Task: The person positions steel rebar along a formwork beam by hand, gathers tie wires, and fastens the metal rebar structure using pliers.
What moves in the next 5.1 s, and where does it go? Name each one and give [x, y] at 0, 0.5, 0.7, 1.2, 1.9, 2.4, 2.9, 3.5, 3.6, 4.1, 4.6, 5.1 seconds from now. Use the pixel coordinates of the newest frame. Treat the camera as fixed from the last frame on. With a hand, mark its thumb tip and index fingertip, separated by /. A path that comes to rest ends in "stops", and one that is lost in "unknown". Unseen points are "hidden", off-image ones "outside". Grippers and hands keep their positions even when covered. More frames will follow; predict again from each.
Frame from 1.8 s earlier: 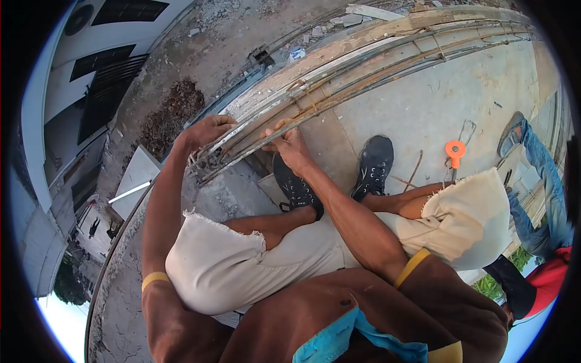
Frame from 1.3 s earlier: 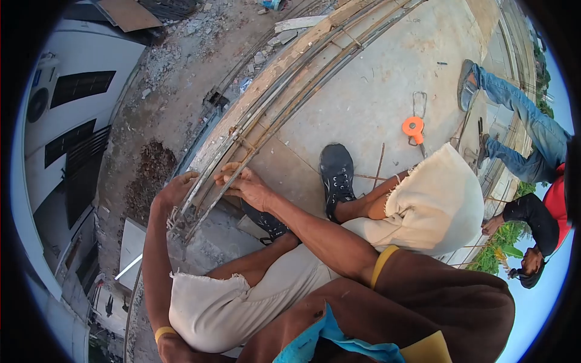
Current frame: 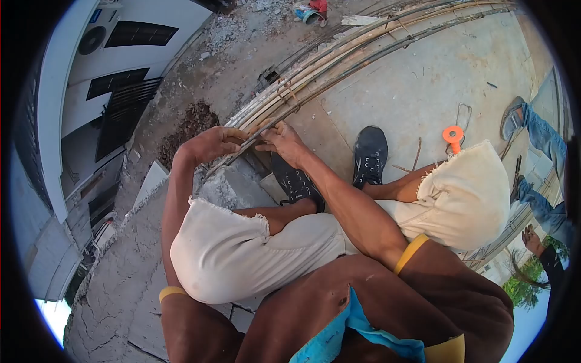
long steel rebar cage: [331, 71] [332, 70] [324, 77] [299, 83] [310, 80] [303, 88] [302, 89] [315, 74] [315, 75] [318, 77] [310, 78] [315, 78]
left hand: [241, 150]/[247, 137] [232, 160]/[227, 152] [232, 160]/[226, 152] [229, 158]/[219, 153] [221, 166]/[220, 153] [220, 167]/[221, 155] [222, 168]/[222, 154] [227, 162]/[228, 152] [228, 162]/[229, 154] [226, 160]/[225, 153] [229, 155]/[221, 147] [239, 148]/[228, 135]
right hand: [263, 132]/[263, 125] [263, 131]/[263, 128] [263, 132]/[262, 129] [260, 132]/[260, 127] [260, 132]/[259, 127] [262, 132]/[260, 128] [263, 132]/[266, 131] [262, 126]/[263, 129] [262, 123]/[261, 127] [262, 124]/[260, 130] [256, 122]/[255, 127] [257, 120]/[255, 124]

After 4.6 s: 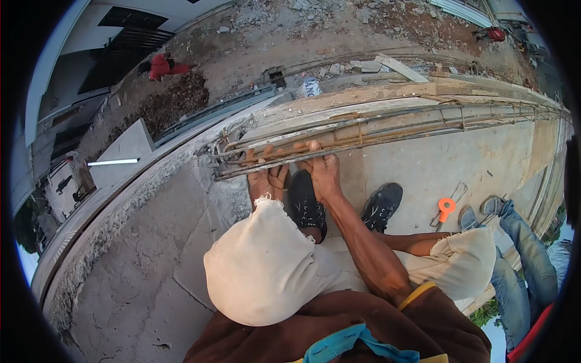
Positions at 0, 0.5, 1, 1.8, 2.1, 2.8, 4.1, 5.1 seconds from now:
long steel rebar cage: [381, 127] [383, 128] [384, 129] [382, 129] [383, 128] [380, 126] [345, 137] [366, 131]
left hand: [263, 163]/[253, 148] [279, 161]/[266, 139] [268, 167]/[269, 154] [260, 170]/[258, 160] [261, 167]/[257, 157] [262, 166]/[256, 153] [258, 162]/[265, 158] [257, 161]/[268, 160]
right hand: [311, 144]/[303, 145] [313, 142]/[305, 143] [316, 148]/[308, 149] [311, 149]/[297, 151] [306, 148]/[296, 153] [307, 150]/[293, 155] [227, 113]/[241, 120] [219, 135]/[229, 137]

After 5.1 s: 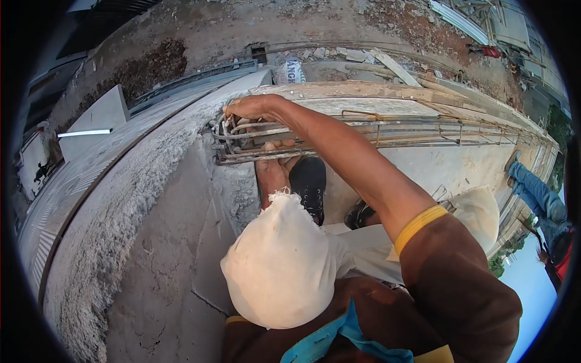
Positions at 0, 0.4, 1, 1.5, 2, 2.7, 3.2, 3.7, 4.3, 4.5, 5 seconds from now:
long steel rebar cage: [381, 132] [385, 133] [395, 134] [401, 131] [408, 131] [406, 130] [397, 126] [406, 128] stops
right hand: [222, 112]/[228, 114] [226, 102]/[229, 116] [231, 111]/[228, 119] [230, 108]/[223, 115] [229, 108]/[223, 114] [230, 104]/[225, 117] [227, 109]/[223, 121] stops

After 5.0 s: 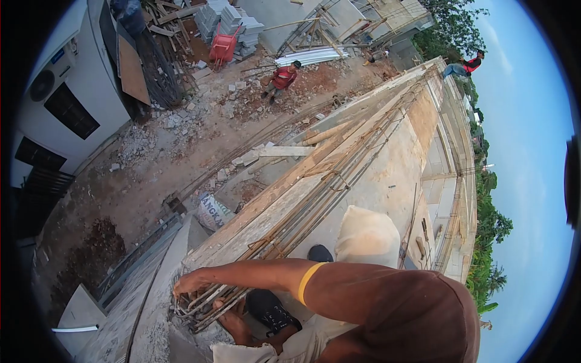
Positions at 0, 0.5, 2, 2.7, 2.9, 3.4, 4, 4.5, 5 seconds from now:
right hand: [174, 293]/[179, 301] [174, 294]/[180, 302] [174, 293]/[180, 302] [174, 294]/[179, 301] [174, 294]/[179, 301] [250, 171]/[251, 162] [343, 142]/[343, 138] [325, 148]/[327, 135] [259, 211]/[242, 193]

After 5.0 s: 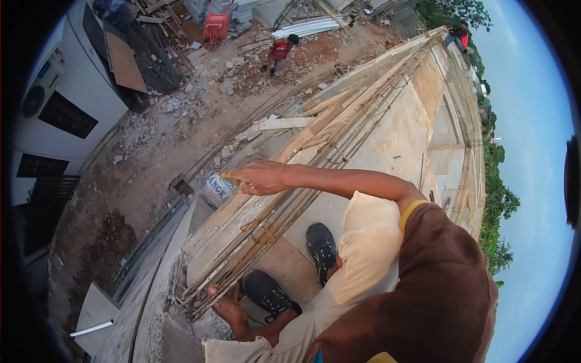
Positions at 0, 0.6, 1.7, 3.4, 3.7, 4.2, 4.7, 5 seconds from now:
long steel rebar cage: [295, 200] [300, 194] [282, 206] [325, 175] [320, 179] [331, 173] [342, 155] [348, 148]
chisel with orange hand guard: hidden hidden hidden [391, 218] [391, 218] [373, 223] [371, 257] [366, 274]
rectangular steel stirrup: hidden hidden hidden [394, 224] [394, 224] [388, 243] [383, 258] [378, 259]
left hand: [211, 289]/[217, 284] [210, 289]/[214, 281] [211, 289]/[217, 284] [270, 214]/[258, 219] [274, 232]/[262, 220] [284, 230]/[267, 222] [272, 231]/[263, 229] [264, 236]/[256, 234]
right hand: [243, 193]/[225, 174] [384, 234]/[374, 228] [360, 213]/[339, 194] [352, 260]/[349, 250] [367, 230]/[370, 221] [375, 225]/[381, 217] [392, 265]/[396, 259] [340, 334]/[344, 322]

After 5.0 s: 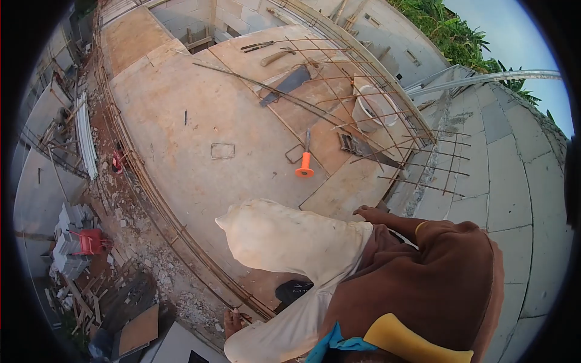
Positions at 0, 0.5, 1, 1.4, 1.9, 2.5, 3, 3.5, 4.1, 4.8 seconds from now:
long steel rebar cage: [168, 227] [133, 194] stops
long black-handled pliers: [257, 46] [257, 46] [257, 46] [257, 46] [257, 46] [257, 46] [243, 17] outside hidden hidden
left hand: [239, 311]/[240, 310] [219, 308]/[208, 303] [118, 184]/[104, 189] [182, 107]/[134, 116] [149, 70]/[128, 77] [139, 58]/[131, 68] [155, 54]/[151, 57] [140, 33]/[139, 48] unknown
right hand: [363, 223]/[353, 213] [293, 127]/[287, 120] [279, 67]/[273, 63] [249, 50]/[243, 48] [256, 46]/[249, 42] [251, 50]/[249, 50] outside outside unknown

